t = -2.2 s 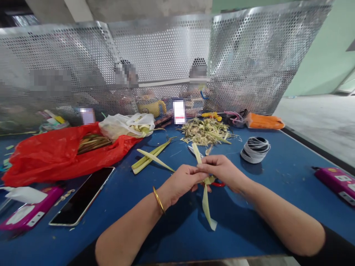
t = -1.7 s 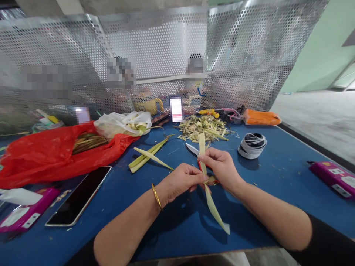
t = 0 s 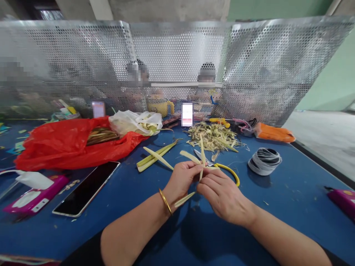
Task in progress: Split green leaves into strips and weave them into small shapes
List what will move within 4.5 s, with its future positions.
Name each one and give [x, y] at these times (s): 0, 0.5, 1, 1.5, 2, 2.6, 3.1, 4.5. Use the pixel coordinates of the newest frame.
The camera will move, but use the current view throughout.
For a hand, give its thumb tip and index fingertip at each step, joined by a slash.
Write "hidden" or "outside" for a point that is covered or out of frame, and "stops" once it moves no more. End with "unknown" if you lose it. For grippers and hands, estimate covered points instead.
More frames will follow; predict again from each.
pale green woven leaf strips: [202, 168] [200, 164] [201, 165] [211, 172] [211, 177] [213, 184] [209, 173] [204, 165]
left hand: [210, 166]/[210, 169] [205, 158]/[203, 165] [205, 161]/[203, 168] [215, 174]/[212, 181] [216, 175]/[211, 190] [217, 188]/[219, 198] [213, 170]/[209, 181] [210, 163]/[210, 168]
right hand: [203, 189]/[198, 195] [209, 169]/[210, 171] [208, 170]/[214, 182] [214, 160]/[221, 171] [211, 165]/[213, 175] [207, 169]/[214, 175] [213, 165]/[212, 171] [207, 167]/[210, 177]

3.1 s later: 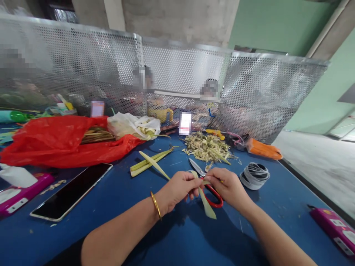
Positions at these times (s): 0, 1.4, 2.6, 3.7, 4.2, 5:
pale green woven leaf strips: [202, 183] [198, 175] [203, 175] [201, 182] [206, 203] [188, 174]
left hand: [206, 180]/[202, 191] [203, 173]/[203, 178] [201, 174]/[202, 181] [207, 181]/[203, 185] [214, 198]/[214, 208] [189, 164]/[195, 170]
right hand: [206, 175]/[205, 181] [201, 177]/[202, 187] [202, 177]/[204, 184] [209, 172]/[210, 179] [200, 178]/[204, 185] [195, 193]/[188, 187]

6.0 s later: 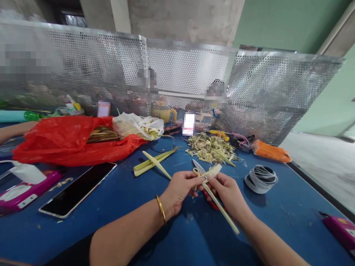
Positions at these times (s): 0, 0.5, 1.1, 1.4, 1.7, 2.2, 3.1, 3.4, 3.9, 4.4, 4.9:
pale green woven leaf strips: [205, 179] [198, 176] [200, 179] [202, 180] [206, 181] [207, 181] [198, 173] [201, 177] [200, 175] [199, 173] [193, 169]
left hand: [206, 179]/[206, 178] [200, 174]/[197, 174] [202, 176]/[200, 177] [203, 180]/[206, 183] [206, 182]/[211, 185] [210, 183]/[208, 188] [202, 171]/[200, 178] [206, 174]/[201, 176] [203, 172]/[200, 178] [199, 171]/[198, 176] [192, 167]/[191, 169]
right hand: [206, 175]/[206, 182] [203, 189]/[195, 189] [203, 188]/[199, 186] [207, 180]/[204, 185] [208, 178]/[209, 185] [208, 177]/[211, 187] [205, 176]/[205, 186] [217, 170]/[215, 174] [214, 172]/[211, 169] [215, 171]/[216, 172] [212, 173]/[213, 176]

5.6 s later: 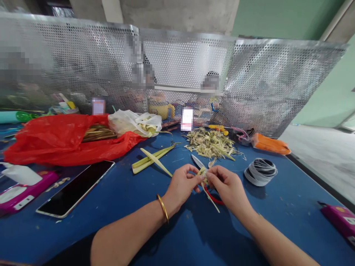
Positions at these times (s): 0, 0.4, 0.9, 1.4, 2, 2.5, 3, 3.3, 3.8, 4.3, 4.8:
pale green woven leaf strips: [204, 176] [204, 176] [205, 184] [209, 189] [210, 194] [209, 193] [203, 181] [200, 172] [199, 174] [196, 172] [198, 170]
left hand: [205, 176]/[200, 175] [204, 178]/[200, 178] [204, 184]/[205, 186] [210, 192]/[210, 195] [215, 192]/[211, 204] [215, 194]/[215, 204] [205, 183]/[206, 189] [204, 174]/[203, 180] [204, 172]/[201, 178] [205, 174]/[202, 179] [206, 173]/[204, 177]
right hand: [207, 173]/[207, 180] [206, 174]/[207, 174] [205, 176]/[208, 182] [207, 177]/[210, 182] [218, 162]/[219, 168] [215, 165]/[212, 167] [210, 173]/[211, 181] [213, 173]/[205, 164] [210, 189]/[203, 196] [197, 193]/[192, 190] [200, 192]/[196, 193]

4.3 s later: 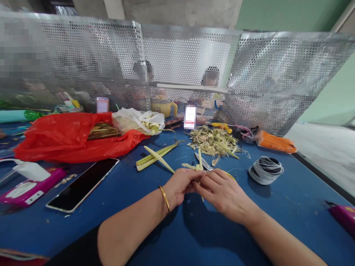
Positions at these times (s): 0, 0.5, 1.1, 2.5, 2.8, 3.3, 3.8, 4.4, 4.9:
pale green woven leaf strips: [200, 170] [202, 168] [204, 170] [203, 172] [191, 167] [186, 160] [187, 162] [186, 163] [194, 169]
left hand: [209, 172]/[206, 176] [210, 171]/[208, 175] [207, 171]/[204, 174] [209, 170]/[208, 182] [195, 157]/[197, 174] [190, 155]/[194, 165] [193, 161]/[193, 165] [193, 158]/[188, 164] [197, 163]/[196, 176]
right hand: [201, 191]/[196, 188] [204, 190]/[200, 190] [222, 161]/[218, 167] [199, 149]/[196, 155] [196, 165]/[196, 170] [198, 163]/[191, 164] [186, 183]/[182, 186] [194, 166]/[195, 173] [199, 158]/[197, 159]

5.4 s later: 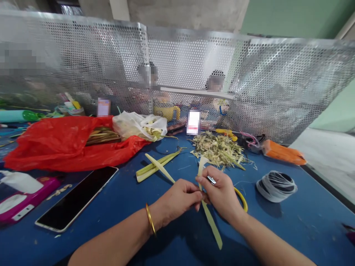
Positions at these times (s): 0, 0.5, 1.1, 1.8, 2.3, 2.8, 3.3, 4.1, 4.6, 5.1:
pale green woven leaf strips: [202, 194] [201, 187] [193, 178] [199, 187] [194, 177] [195, 176] [201, 172] [195, 180] [193, 178] [196, 181]
left hand: [208, 194]/[200, 209] [205, 184]/[203, 194] [202, 181]/[200, 181] [207, 187]/[206, 194] [200, 174]/[199, 182] [198, 175]/[202, 179] [195, 170]/[198, 173] [204, 178]/[201, 187] [199, 174]/[197, 183] [203, 187]/[199, 185]
right hand: [201, 175]/[206, 185] [204, 178]/[207, 186] [192, 202]/[190, 202] [199, 176]/[203, 186] [200, 179]/[197, 177] [200, 178]/[199, 180] [207, 173]/[207, 179] [203, 180]/[202, 184] [196, 189]/[191, 186] [191, 201]/[190, 202]

